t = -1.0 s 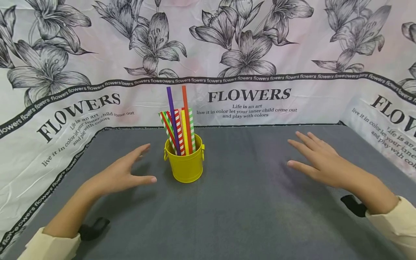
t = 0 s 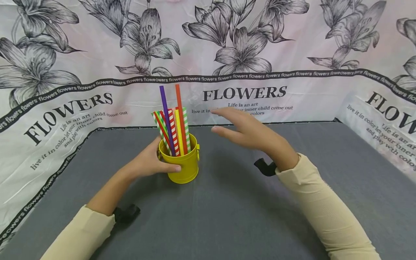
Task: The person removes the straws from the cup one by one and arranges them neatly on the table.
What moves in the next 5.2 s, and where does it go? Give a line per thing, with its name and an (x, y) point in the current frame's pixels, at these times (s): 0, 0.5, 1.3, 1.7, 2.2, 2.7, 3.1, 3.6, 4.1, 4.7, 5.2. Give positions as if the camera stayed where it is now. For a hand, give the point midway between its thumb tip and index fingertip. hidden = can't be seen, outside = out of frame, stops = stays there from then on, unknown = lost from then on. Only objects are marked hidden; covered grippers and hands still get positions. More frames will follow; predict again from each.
green and white striped straw: (187, 130) (187, 130) (184, 138) (173, 139) (169, 139) (180, 126) (191, 112) (207, 96) (213, 107) (214, 135) (212, 141)
right hand: (215, 121) (187, 116) (183, 127) (180, 146) (180, 151) (180, 132) (190, 116) (209, 97) (213, 108) (215, 132) (215, 143)

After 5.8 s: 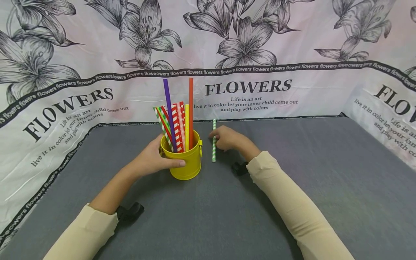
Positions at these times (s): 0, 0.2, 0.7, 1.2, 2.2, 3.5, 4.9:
yellow straw: (187, 128) (187, 128) (187, 128) (187, 128) (187, 129) (172, 135) (203, 90)
right hand: (218, 141) (218, 141) (217, 137) (207, 124) (189, 114) (181, 153) (202, 96)

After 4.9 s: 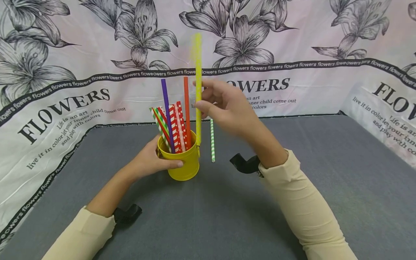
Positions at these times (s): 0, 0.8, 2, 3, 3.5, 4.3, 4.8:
yellow straw: (198, 90) (228, 104) (228, 137) (225, 133) stops
right hand: (198, 96) (227, 96) (228, 137) (220, 128) (198, 118) (177, 121) (177, 120)

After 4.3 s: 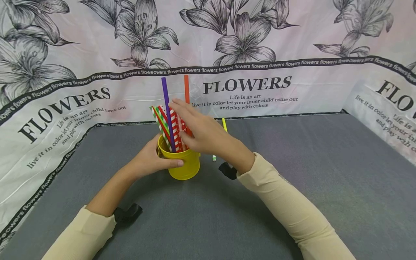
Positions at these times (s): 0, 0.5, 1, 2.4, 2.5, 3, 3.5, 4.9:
red and white striped straw: (176, 129) (178, 130) (179, 132) (168, 134) (169, 132) (161, 126) (170, 110) (219, 90)
right hand: (178, 120) (178, 119) (179, 118) (178, 155) (177, 152) (174, 144) (176, 126) (220, 88)

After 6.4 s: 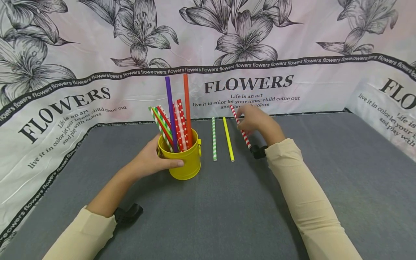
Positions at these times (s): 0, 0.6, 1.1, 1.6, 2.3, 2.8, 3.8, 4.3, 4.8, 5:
red and white striped straw: (241, 128) (241, 137) stops
red straw with white hearts: (184, 124) (184, 124) (184, 124) (184, 124) (184, 124) (184, 124) (184, 124) (182, 130) (179, 132) (176, 132)
right hand: (242, 123) (241, 131) (241, 133) (235, 124) (195, 108) (183, 114) (184, 117) (179, 125) (172, 121) (173, 110)

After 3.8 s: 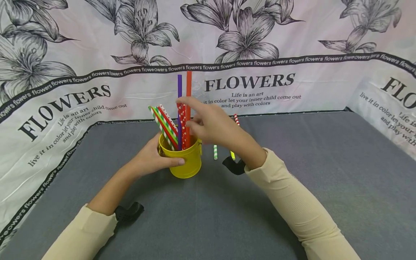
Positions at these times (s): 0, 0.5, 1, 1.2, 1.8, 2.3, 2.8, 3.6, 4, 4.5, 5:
red straw with white hearts: (188, 126) (185, 126) (183, 127) (181, 126) (183, 122) (189, 114) (191, 109) (208, 95) (228, 64) (266, 55) (264, 70)
long orange straw: (188, 109) (184, 111) (182, 110) (183, 108) (193, 112) (200, 129) stops
right hand: (185, 115) (179, 122) (173, 119) (174, 108) (190, 90) (200, 81) (197, 88) (230, 59) (253, 44) (276, 37) (261, 64)

